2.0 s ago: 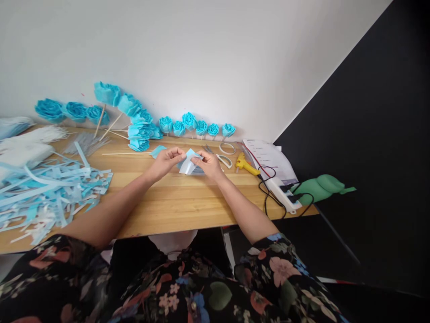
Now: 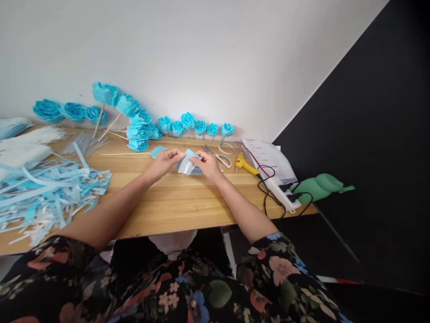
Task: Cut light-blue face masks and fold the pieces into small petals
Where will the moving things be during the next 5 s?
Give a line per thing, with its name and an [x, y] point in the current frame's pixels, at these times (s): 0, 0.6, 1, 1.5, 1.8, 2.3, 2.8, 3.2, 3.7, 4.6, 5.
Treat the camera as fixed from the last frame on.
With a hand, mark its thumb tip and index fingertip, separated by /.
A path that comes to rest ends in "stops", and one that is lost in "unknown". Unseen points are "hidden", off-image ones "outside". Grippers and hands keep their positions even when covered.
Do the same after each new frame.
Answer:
light-blue square mask piece: [188, 161] [191, 158] [191, 159] [193, 153] [195, 154] [191, 157] [190, 160] [189, 161] [191, 158] [193, 155] [194, 153]
left hand: [187, 155]/[182, 162] [183, 149]/[180, 157] [187, 155]/[186, 155] [189, 160]/[194, 153] [191, 163]/[196, 155] [182, 149]/[182, 151] [187, 155]/[183, 161] [186, 155]/[184, 161] [186, 155]/[183, 156] [187, 158]/[193, 157] [189, 160]/[196, 158]
right hand: [189, 159]/[189, 159] [193, 155]/[192, 156] [192, 155]/[191, 156] [195, 154]/[194, 154] [196, 153]/[196, 153] [193, 154]/[193, 155] [191, 157]/[191, 158] [190, 158]/[190, 159] [193, 154]/[192, 155] [193, 155]/[192, 156] [194, 154]/[195, 155]

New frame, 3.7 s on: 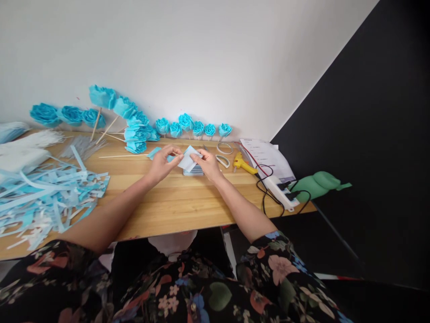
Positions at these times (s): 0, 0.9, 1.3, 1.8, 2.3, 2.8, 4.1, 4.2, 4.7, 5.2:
left hand: [183, 156]/[181, 157] [185, 159]/[191, 158] [186, 161]/[194, 159] [179, 151]/[181, 151] [184, 157]/[181, 161] [183, 154]/[181, 157] [187, 160]/[191, 155] [188, 162]/[193, 155] [190, 166]/[196, 159] [179, 150]/[179, 151]

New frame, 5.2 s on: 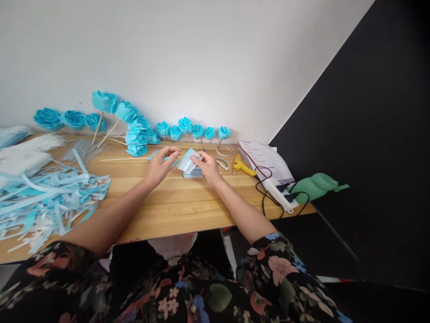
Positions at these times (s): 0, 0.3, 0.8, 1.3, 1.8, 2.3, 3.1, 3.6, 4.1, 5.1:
left hand: [179, 152]/[179, 154] [185, 158]/[182, 164] [182, 154]/[182, 163] [185, 158]/[181, 160] [180, 154]/[175, 157] [181, 155]/[179, 158] [186, 157]/[183, 160] [186, 160]/[183, 162] [182, 157]/[180, 158] [185, 158]/[184, 159]
right hand: [191, 157]/[191, 158] [189, 160]/[189, 161] [188, 160]/[188, 161] [187, 162]/[186, 152] [189, 159]/[191, 163] [187, 160]/[189, 162] [189, 159]/[191, 161] [188, 159]/[191, 163] [188, 160]/[191, 166] [188, 160]/[196, 167]

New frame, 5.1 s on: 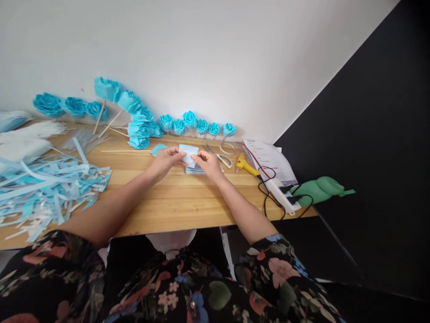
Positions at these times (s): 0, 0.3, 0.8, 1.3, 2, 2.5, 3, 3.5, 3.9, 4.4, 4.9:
light-blue square mask piece: [189, 155] [188, 156] [181, 150] [179, 146] [167, 137] [163, 134] [163, 135] [164, 135] [170, 139] stops
white-handled scissors: [221, 159] [221, 159] [221, 159] [218, 159] [209, 163] [198, 163] [192, 164] [192, 164] [191, 163] [192, 161] [195, 161]
left hand: [188, 154]/[188, 154] [189, 153]/[188, 154] [184, 151]/[184, 148] [180, 146]/[180, 144] [169, 136]/[167, 134] [165, 134]/[164, 133] [164, 136]/[163, 133] [165, 136]/[164, 134] [173, 139]/[172, 138] stops
right hand: [192, 156]/[199, 163] [192, 156]/[199, 163] [220, 142]/[218, 146] [214, 160]/[217, 155] [208, 147]/[197, 156] [197, 152]/[187, 162] [189, 158]/[182, 165] [189, 158]/[183, 165] [191, 159]/[182, 164] [193, 158]/[183, 161] [194, 158]/[185, 161]

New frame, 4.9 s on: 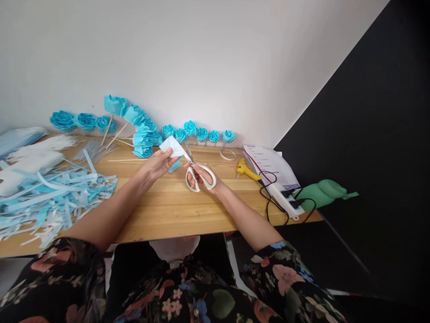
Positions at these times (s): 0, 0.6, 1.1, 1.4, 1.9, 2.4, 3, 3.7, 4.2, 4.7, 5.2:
light-blue square mask piece: [172, 147] [172, 147] [173, 149] [171, 149] [172, 150] [176, 154] [175, 153] [179, 157] [179, 157] [180, 160] [182, 162]
left hand: [174, 149]/[174, 147] [176, 148]/[175, 147] [175, 151]/[174, 148] [173, 148]/[173, 147] [174, 147]/[173, 148] [178, 151]/[178, 151] [178, 150]/[176, 151] [184, 154]/[184, 155] [183, 153]/[184, 154] [187, 157]/[187, 159] [186, 158]/[185, 160]
right hand: [195, 164]/[186, 168] [193, 166]/[185, 169] [192, 167]/[186, 166] [193, 167]/[184, 167] [194, 169]/[183, 159] [195, 168]/[186, 155] [191, 169]/[187, 155] [196, 167]/[186, 155] [195, 168]/[188, 154] [197, 167]/[187, 154] [197, 164]/[192, 150]

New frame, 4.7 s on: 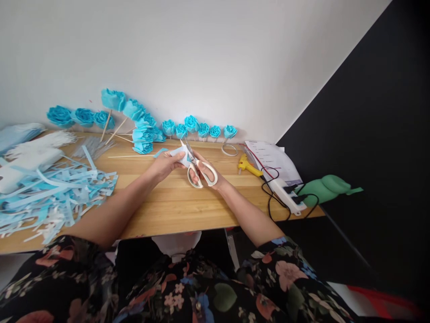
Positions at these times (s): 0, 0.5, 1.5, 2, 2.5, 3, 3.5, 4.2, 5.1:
light-blue square mask piece: [181, 156] [183, 159] [184, 162] [187, 159] [189, 158] stops
white-handled scissors: [196, 164] [199, 162] [226, 164] stops
right hand: [198, 163]/[188, 150] [198, 160]/[193, 146] [190, 157]/[186, 157] [192, 159]/[196, 165] [194, 159]/[199, 164] [194, 159]/[198, 164] [194, 158]/[199, 163] [195, 159]/[198, 164] [194, 154]/[195, 160]

